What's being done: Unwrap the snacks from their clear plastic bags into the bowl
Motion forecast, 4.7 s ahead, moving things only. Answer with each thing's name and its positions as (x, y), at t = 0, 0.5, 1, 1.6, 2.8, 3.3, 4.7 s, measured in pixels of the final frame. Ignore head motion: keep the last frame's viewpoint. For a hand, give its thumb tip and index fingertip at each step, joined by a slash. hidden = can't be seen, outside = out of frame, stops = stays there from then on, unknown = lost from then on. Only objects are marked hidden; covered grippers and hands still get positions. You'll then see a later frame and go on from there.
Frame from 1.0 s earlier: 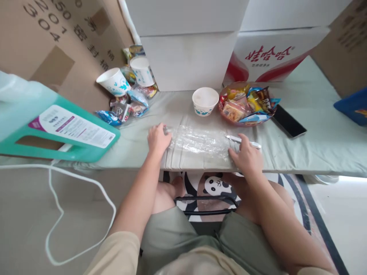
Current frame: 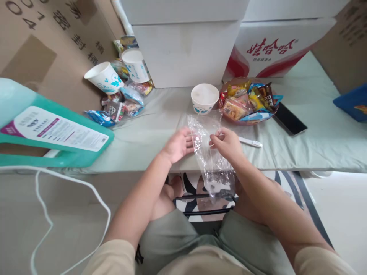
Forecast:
empty clear plastic bag: (210, 155) (207, 147) (217, 139) (205, 140) (214, 138) (222, 136) (214, 92)
left hand: (188, 127)/(194, 131) (202, 133)/(198, 132) (199, 130)/(197, 131) (195, 137)/(188, 125) (199, 139)/(197, 133) (217, 141)/(214, 131) (197, 95)/(198, 94)
right hand: (209, 136)/(215, 139) (215, 136)/(218, 139) (224, 134)/(223, 136) (215, 137)/(220, 122) (220, 139)/(218, 136) (217, 139)/(216, 138) (216, 134)/(212, 136)

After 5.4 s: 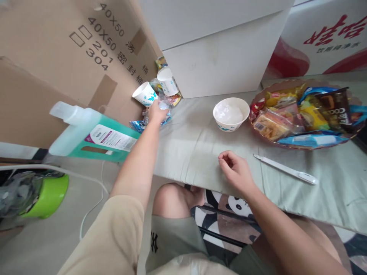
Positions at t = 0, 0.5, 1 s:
light blue snack in clear bag: (164, 107) (205, 146) (227, 151)
left hand: (171, 108)/(161, 102) (203, 157)/(194, 133) (229, 160)/(230, 146)
right hand: (219, 160)/(218, 161) (221, 159)/(225, 142) (228, 160)/(222, 153)

